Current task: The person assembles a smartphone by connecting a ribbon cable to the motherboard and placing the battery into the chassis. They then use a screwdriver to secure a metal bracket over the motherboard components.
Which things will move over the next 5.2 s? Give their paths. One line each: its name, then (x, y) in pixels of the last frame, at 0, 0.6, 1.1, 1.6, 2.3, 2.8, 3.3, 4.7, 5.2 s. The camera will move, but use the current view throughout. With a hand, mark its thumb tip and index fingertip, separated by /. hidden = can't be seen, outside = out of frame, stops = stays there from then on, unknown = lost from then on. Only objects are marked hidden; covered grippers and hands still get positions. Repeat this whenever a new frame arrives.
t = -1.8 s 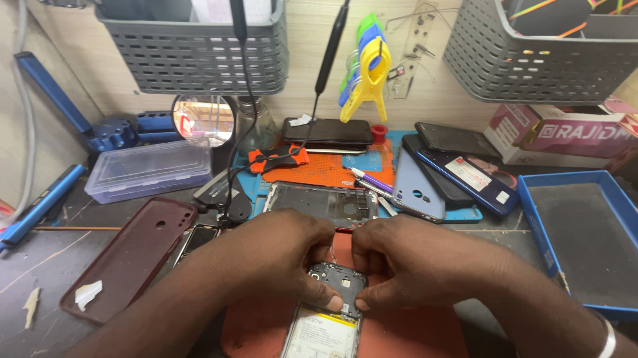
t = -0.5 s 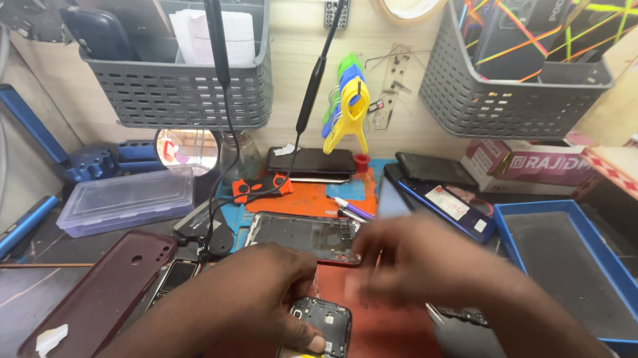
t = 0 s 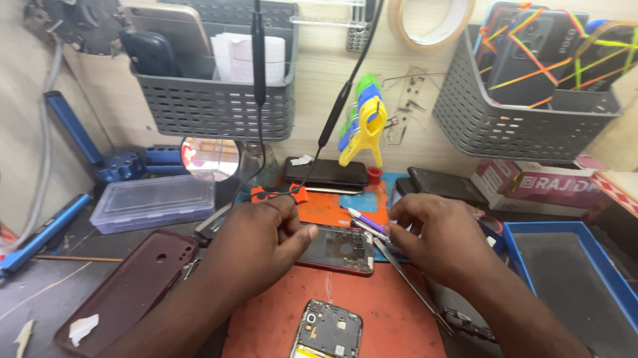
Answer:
silver precision screwdriver: (372, 231) (368, 232) (398, 203) (323, 263) (340, 247) (363, 232) stops
left hand: (315, 234)/(288, 238) (311, 231)/(288, 236) (312, 233)/(290, 237) (305, 225)/(286, 235) (306, 228)/(290, 233) (311, 265)/(314, 248) (313, 262)/(313, 253) (315, 259)/(318, 248) (312, 267)/(314, 253)
right hand: (390, 231)/(396, 221) (392, 243)/(384, 237) (388, 214)/(403, 207) (327, 277)/(331, 250) (341, 258)/(347, 234) (365, 240)/(376, 215) (362, 244)/(374, 217) (363, 244)/(376, 213) (363, 246)/(375, 212)

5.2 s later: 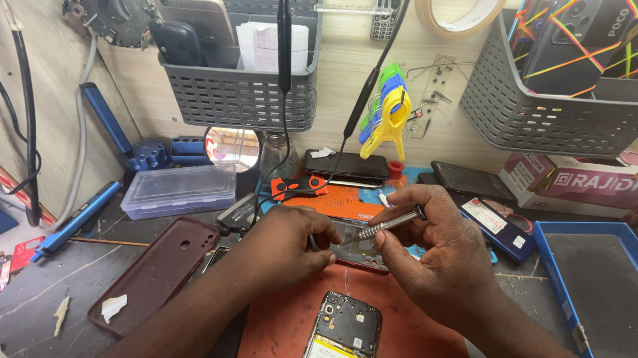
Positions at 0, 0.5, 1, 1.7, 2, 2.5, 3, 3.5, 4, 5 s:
opened smartphone with exposed battery: (341, 340) (340, 344) (340, 345) (340, 347) (340, 347) (346, 349) (343, 352) (344, 351) (338, 354) (344, 351)
silver precision screwdriver: (383, 226) (370, 265) (361, 270) (355, 275) (349, 284) (404, 220) (401, 225) (393, 287) (389, 287) (403, 284)
left hand: (331, 258)/(333, 244) (334, 299)/(312, 285) (334, 299)/(311, 283) (331, 300)/(309, 284) (334, 292)/(314, 280) (361, 312)/(333, 295) (366, 311)/(334, 290) (362, 322)/(341, 299) (365, 326)/(337, 301) (356, 356)/(359, 301)
right hand: (384, 238)/(397, 204) (377, 279)/(367, 238) (353, 294)/(342, 236) (346, 293)/(331, 257) (347, 308)/(328, 269) (386, 235)/(390, 194) (386, 235)/(392, 193) (380, 318)/(387, 308) (374, 322)/(395, 308) (391, 324)/(390, 307)

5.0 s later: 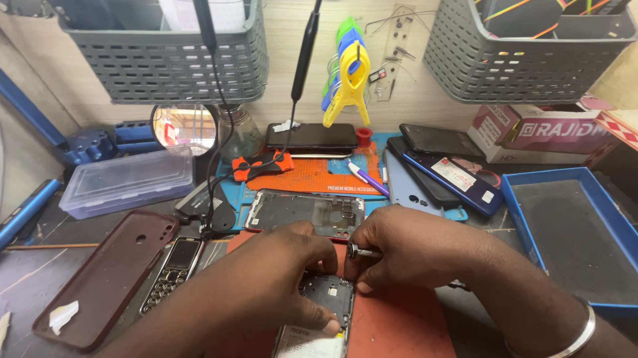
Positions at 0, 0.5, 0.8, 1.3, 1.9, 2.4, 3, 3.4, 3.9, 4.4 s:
opened smartphone with exposed battery: (315, 329) (312, 325) (314, 325) (308, 323) (304, 309) (293, 310) (292, 312) (294, 313) (295, 314) (300, 294)
silver precision screwdriver: (371, 254) (361, 261) (361, 260) (359, 258) (380, 239) (371, 238) (356, 238) (357, 239) (352, 241) (365, 233)
left hand: (326, 334)/(328, 277) (321, 327)/(310, 271) (327, 315)/(292, 271) (313, 286)/(292, 283) (308, 268)/(295, 257) (323, 267)/(311, 265) (322, 261)/(312, 246) (326, 264)/(310, 252) (330, 269)/(314, 257) (310, 266)/(313, 245)
right hand: (361, 295)/(360, 278) (358, 325)/(359, 276) (357, 322)/(358, 277) (353, 313)/(365, 274) (354, 279)/(342, 264) (343, 266)/(337, 255) (339, 263)/(332, 254) (341, 263)/(336, 259) (323, 267)/(333, 260) (337, 262)/(333, 248)

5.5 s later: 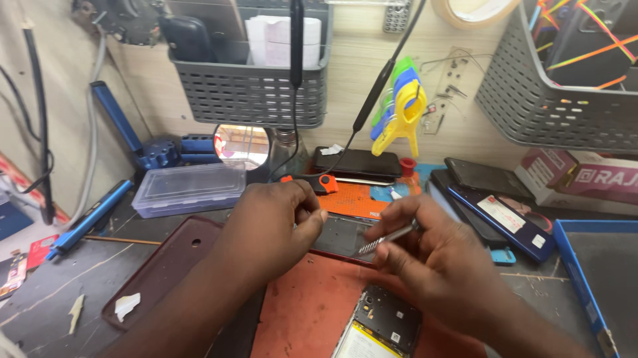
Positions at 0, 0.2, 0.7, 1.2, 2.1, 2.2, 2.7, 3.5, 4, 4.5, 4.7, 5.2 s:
opened smartphone with exposed battery: (377, 334) (377, 334) (377, 334) (377, 334) (377, 334) (377, 334) (377, 334) (375, 335) (376, 337) (378, 348) (382, 347) (368, 345)
silver precision screwdriver: (387, 239) (355, 253) (362, 239) (396, 225) (395, 226) (396, 227) (425, 216) (435, 266) (467, 238) (460, 266) (464, 266) (439, 305)
left hand: (327, 217)/(317, 215) (323, 211)/(313, 214) (321, 212)/(315, 209) (344, 251)/(342, 234) (347, 252)/(341, 244) (347, 251)/(343, 242) (356, 268)/(345, 240) (379, 320)/(342, 304) outside/(369, 299) (402, 353)/(401, 319) (400, 354)/(409, 338) (387, 340)/(397, 322)
right hand: (382, 251)/(380, 220) (359, 263)/(353, 237) (365, 252)/(355, 234) (405, 228)/(404, 210) (407, 229)/(404, 211) (406, 229)/(405, 211) (422, 221)/(427, 187) (439, 275)/(426, 247) (474, 237)/(475, 211) (460, 268)/(454, 241) (464, 270)/(459, 244) (445, 305)/(435, 291)

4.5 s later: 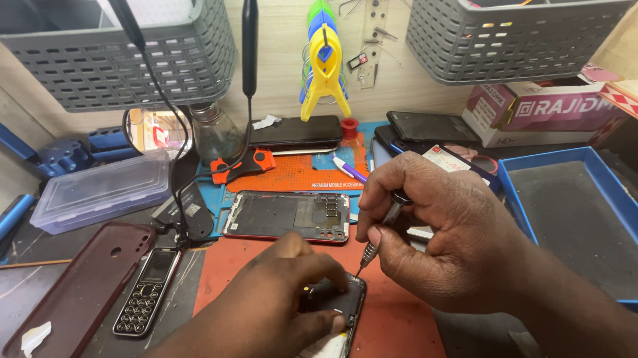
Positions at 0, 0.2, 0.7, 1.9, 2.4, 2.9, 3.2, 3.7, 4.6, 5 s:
opened smartphone with exposed battery: (327, 328) (331, 326) (315, 329) (314, 329) (313, 331) stops
silver precision screwdriver: (380, 235) (383, 234) (360, 282) (354, 295) (354, 296) (359, 301) (362, 298) (354, 296) (362, 291) (362, 283)
left hand: (343, 333)/(342, 296) (341, 335)/(350, 316) (326, 323)/(338, 301) (329, 330)/(331, 285) (329, 331)/(329, 285) (328, 332)/(328, 286) (328, 333)/(326, 291) (326, 340)/(328, 289) (328, 333)/(328, 288) (325, 333)/(326, 287)
right hand: (380, 237)/(370, 207) (384, 238)/(375, 211) (369, 280)/(353, 268) (358, 317)/(348, 293) (363, 314)/(347, 290) (354, 335)/(338, 279) (364, 336)/(339, 292) (350, 320)/(336, 299) (354, 315)/(361, 295) (355, 322)/(355, 287)

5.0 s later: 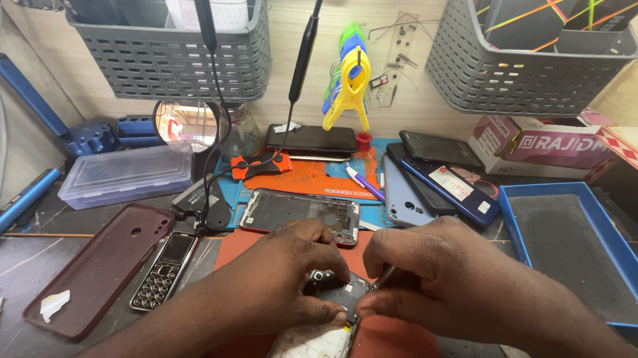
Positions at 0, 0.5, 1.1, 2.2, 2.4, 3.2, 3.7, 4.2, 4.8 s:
opened smartphone with exposed battery: (321, 323) (321, 323) (320, 322) (322, 319) (322, 319) (320, 308) stops
silver precision screwdriver: (381, 278) (375, 283) (378, 281) (359, 298) (358, 289) (298, 239) (287, 240) (344, 211) (351, 213)
left hand: (338, 324)/(340, 283) (338, 324)/(340, 284) (336, 313)/(342, 282) (330, 309)/(344, 283) (331, 307)/(345, 281) (259, 171)/(258, 166) (264, 176)/(264, 172) (274, 218)/(288, 205) (301, 240)/(302, 230)
right hand: (372, 313)/(373, 281) (367, 307)/(367, 281) (376, 308)/(369, 284) (366, 321)/(364, 306) (364, 308)/(376, 295) (311, 254)/(302, 250) (300, 247)/(293, 246) (365, 215)/(355, 205) (367, 213)/(357, 201)

